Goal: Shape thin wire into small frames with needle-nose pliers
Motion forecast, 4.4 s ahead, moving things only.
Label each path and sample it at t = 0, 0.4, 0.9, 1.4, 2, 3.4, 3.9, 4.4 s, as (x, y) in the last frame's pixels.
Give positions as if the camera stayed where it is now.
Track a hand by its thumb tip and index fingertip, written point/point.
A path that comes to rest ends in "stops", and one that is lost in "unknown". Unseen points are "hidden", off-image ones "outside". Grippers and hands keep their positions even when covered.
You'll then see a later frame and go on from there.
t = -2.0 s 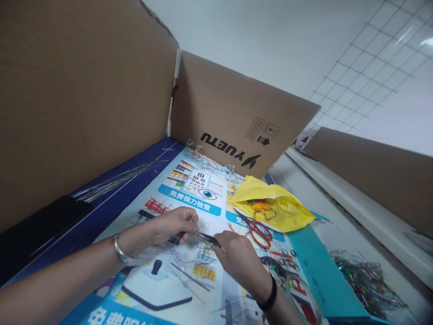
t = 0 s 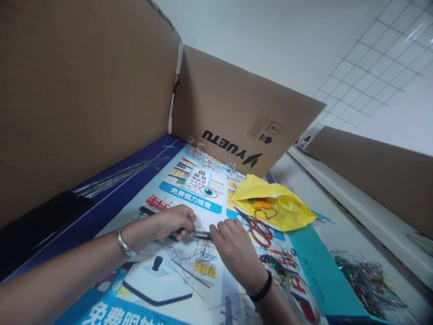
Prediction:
right hand: (215, 235)/(212, 232) (216, 236)/(209, 228) (217, 236)/(210, 227) (210, 242)/(213, 246) (213, 244)/(216, 248) (214, 242)/(215, 246) (222, 236)/(217, 229) (222, 238)/(215, 228)

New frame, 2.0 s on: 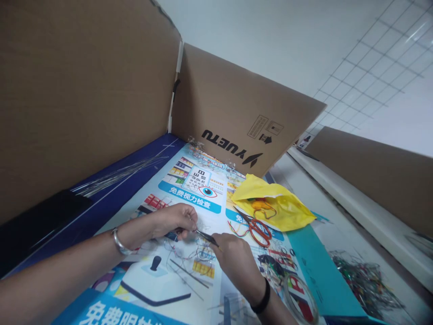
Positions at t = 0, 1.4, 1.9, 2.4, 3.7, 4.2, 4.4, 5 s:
needle-nose pliers: (210, 238) (213, 237) (211, 235) (210, 235) (215, 241) (220, 234) stops
right hand: (212, 243)/(215, 247) (213, 242)/(214, 246) (220, 236)/(216, 229) (221, 237)/(214, 227) (213, 248)/(218, 259) (218, 239)/(222, 246) (216, 237)/(218, 244) (214, 238)/(217, 247)

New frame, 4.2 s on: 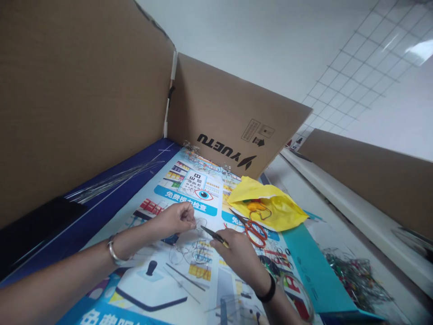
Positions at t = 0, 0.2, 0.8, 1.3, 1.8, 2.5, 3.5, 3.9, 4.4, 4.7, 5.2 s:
needle-nose pliers: (215, 236) (214, 236) (212, 237) (212, 236) (213, 235) (210, 239) (207, 241) (207, 243) (209, 239) stops
thin bent wire frame: (195, 235) (194, 237) (193, 240) (193, 239) (193, 237) (192, 239) (189, 242) (189, 244) (191, 238) stops
left hand: (195, 224)/(190, 221) (192, 230)/(192, 225) (195, 234)/(193, 227) (194, 232)/(192, 225) (193, 231)/(192, 224) (191, 233)/(193, 227) (193, 239)/(193, 230) (193, 240)/(192, 229) (192, 233)/(193, 227) stops
right hand: (214, 241)/(218, 248) (211, 239)/(214, 246) (210, 240)/(213, 249) (209, 239)/(212, 250) (211, 239)/(213, 240) (209, 244)/(211, 243) (215, 240)/(215, 243) stops

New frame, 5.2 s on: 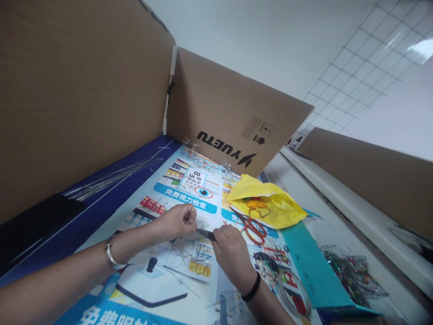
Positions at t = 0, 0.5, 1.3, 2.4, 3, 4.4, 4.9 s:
needle-nose pliers: (210, 235) (211, 235) (210, 235) (219, 227) (215, 231) (216, 233) (216, 236)
right hand: (216, 238)/(215, 242) (208, 239)/(211, 242) (215, 238)/(213, 239) (221, 229)/(221, 231) (216, 233)/(219, 235) (217, 238)/(218, 241) (213, 241)/(219, 251)

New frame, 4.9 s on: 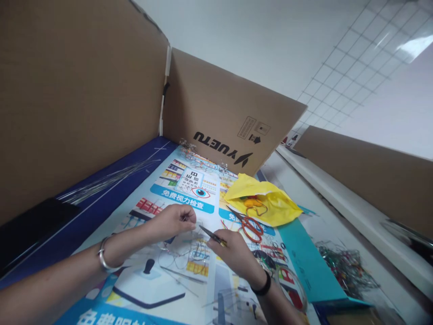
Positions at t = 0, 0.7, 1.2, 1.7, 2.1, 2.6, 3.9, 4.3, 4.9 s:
needle-nose pliers: (213, 236) (212, 239) (212, 236) (207, 222) (216, 229) (210, 236) (212, 233) stops
thin bent wire frame: (194, 236) (193, 234) (192, 229) (193, 225) (199, 232) (196, 235) (195, 238) stops
left hand: (195, 225)/(192, 227) (196, 216)/(195, 221) (192, 207)/(190, 212) (186, 204)/(186, 205) (196, 222)/(196, 218) (194, 236)/(200, 223) (198, 233)/(197, 226) (196, 232)/(196, 229) (196, 233)/(193, 228)
right hand: (210, 241)/(216, 250) (208, 244)/(214, 252) (208, 242)/(215, 252) (204, 231)/(212, 238) (213, 236)/(223, 243) (206, 243)/(219, 250) (206, 238)/(216, 246) stops

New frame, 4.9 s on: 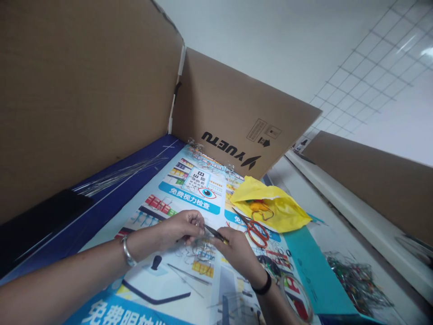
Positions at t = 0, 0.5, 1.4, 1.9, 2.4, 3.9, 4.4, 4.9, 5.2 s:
thin bent wire frame: (201, 239) (200, 237) (199, 233) (201, 233) (200, 231) stops
left hand: (205, 234)/(201, 229) (203, 231)/(202, 227) (202, 227)/(200, 223) stops
right hand: (213, 239)/(222, 247) (214, 237)/(221, 245) (214, 237)/(220, 242) (213, 235)/(218, 243) (211, 236)/(215, 243) (216, 235)/(220, 238) stops

